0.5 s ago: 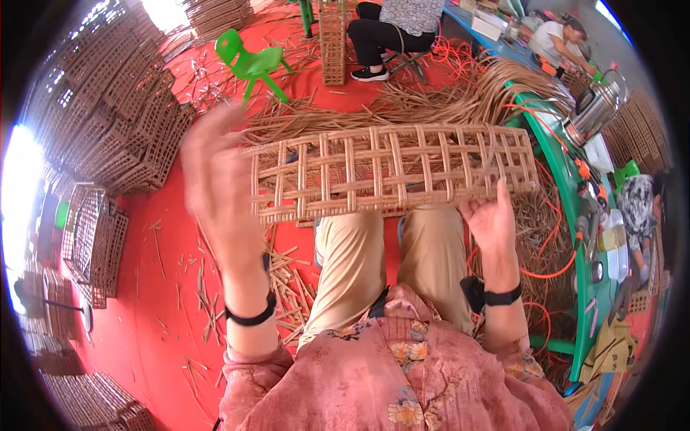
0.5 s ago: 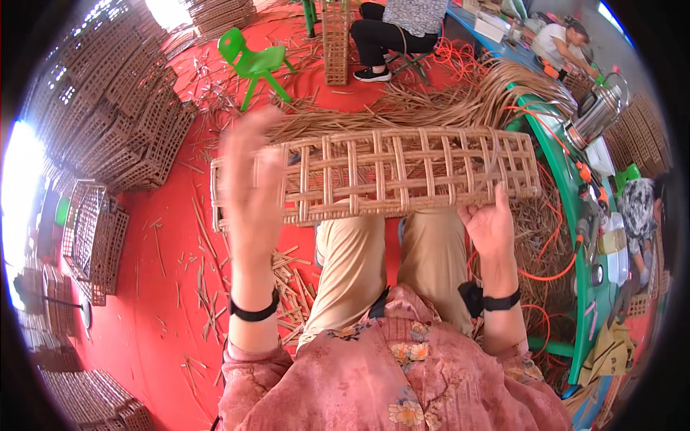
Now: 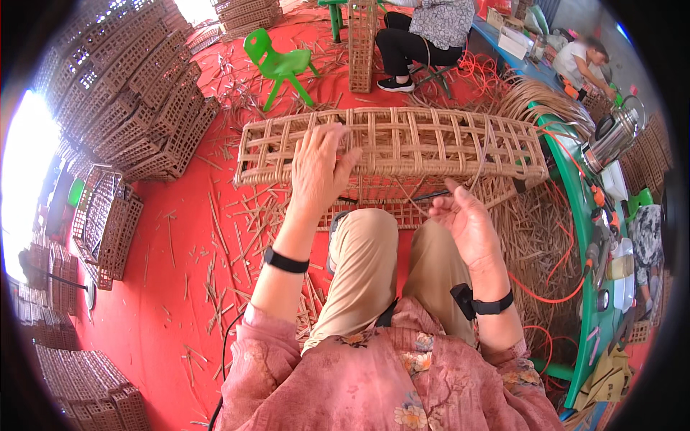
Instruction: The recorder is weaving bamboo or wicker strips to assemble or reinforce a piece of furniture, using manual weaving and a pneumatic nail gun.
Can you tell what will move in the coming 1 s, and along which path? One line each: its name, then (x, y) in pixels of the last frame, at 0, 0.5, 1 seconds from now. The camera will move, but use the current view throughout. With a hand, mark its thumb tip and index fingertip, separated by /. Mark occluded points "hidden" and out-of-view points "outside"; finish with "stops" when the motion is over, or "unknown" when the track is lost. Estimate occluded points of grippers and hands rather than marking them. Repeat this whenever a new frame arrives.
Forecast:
woven wicker basket: (386, 162) (389, 148) (388, 154)
long wicker strip: hidden (496, 218) (491, 245)
left hand: (355, 152)/(347, 131) (353, 106)/(345, 98) (341, 102)/(342, 96)
right hand: (464, 189)/(447, 186) (636, 315)/(624, 326) (483, 344)/(477, 344)

